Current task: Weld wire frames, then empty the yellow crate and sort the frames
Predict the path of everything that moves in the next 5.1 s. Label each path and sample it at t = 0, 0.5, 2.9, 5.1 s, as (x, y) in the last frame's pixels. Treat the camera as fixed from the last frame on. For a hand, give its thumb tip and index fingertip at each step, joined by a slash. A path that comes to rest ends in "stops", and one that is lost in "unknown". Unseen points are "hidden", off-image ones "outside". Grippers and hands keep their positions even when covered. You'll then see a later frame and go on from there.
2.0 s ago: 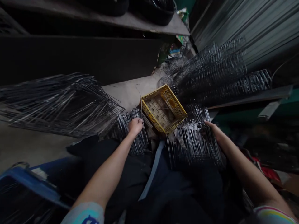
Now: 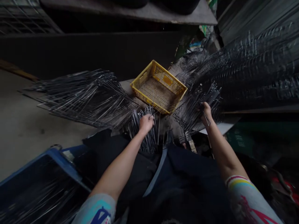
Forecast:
bundle of wire frames: (197, 109) (188, 137) (179, 136) (180, 139)
stack of wire frames: (144, 129) (144, 129) (144, 125) (148, 125)
left hand: (152, 117)/(154, 120) (155, 117)/(157, 120) (158, 128)/(158, 132) (167, 124)/(164, 125)
right hand: (201, 101)/(201, 105) (197, 132)/(197, 134) (162, 130)/(159, 135) (162, 118)/(161, 121)

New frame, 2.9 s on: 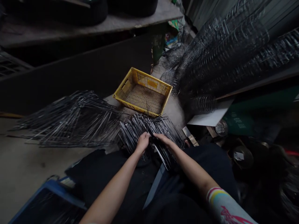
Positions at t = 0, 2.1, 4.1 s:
bundle of wire frames: (163, 137) (162, 137) (160, 125)
stack of wire frames: (134, 134) (136, 133) (136, 126)
left hand: (149, 133)/(150, 137) (155, 127)/(154, 128) (156, 135)/(157, 143)
right hand: (152, 134)/(151, 139) (143, 123)/(144, 126) unknown

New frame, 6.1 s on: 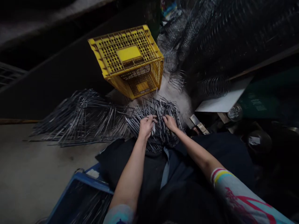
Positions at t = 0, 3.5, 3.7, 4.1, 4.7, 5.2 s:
single wire frame: hidden (176, 119) (173, 116) (185, 110) (158, 104) (156, 105)
left hand: (154, 114)/(156, 118) (176, 117)/(181, 118) (174, 116)/(181, 119) (170, 120)/(176, 122) (150, 120)/(155, 122) (153, 115)/(157, 118)

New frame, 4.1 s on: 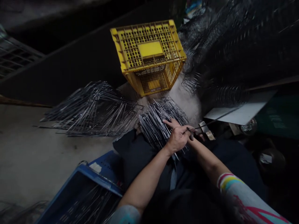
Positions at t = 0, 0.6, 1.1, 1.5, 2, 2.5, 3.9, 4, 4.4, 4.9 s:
stack of wire frames: (161, 123) (161, 123) (161, 123) (161, 123) (161, 123) (161, 123) (161, 123) (161, 123) (166, 120) (170, 116)
single wire frame: (213, 121) (183, 109) (181, 110) (179, 85) (211, 86) hidden hidden hidden hidden hidden
left hand: (194, 129)/(198, 131) (173, 126)/(175, 128) (177, 121)/(178, 124) (185, 108)/(186, 115) (212, 102)/(208, 109) (168, 138)/(164, 128) (168, 119)/(169, 124) (168, 118)/(169, 122) (158, 112)/(163, 120) (175, 104)/(171, 117)
right hand: (168, 123)/(168, 122) (169, 140)/(168, 137) (170, 121)/(170, 126) (168, 129)/(168, 124) (172, 127)/(167, 126) (174, 123)/(173, 129) (172, 141)/(178, 119) (170, 140)/(175, 118) (168, 140)/(174, 119) (173, 131)/(174, 113)

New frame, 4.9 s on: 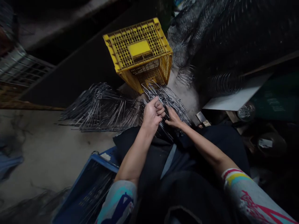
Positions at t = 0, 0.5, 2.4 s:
stack of wire frames: (164, 108) (162, 100) (158, 106)
left hand: (158, 94)/(155, 105) (158, 90)/(154, 103) (167, 110)/(164, 119)
right hand: (166, 121)/(165, 105) (167, 117)/(167, 101) (164, 112)/(165, 112)

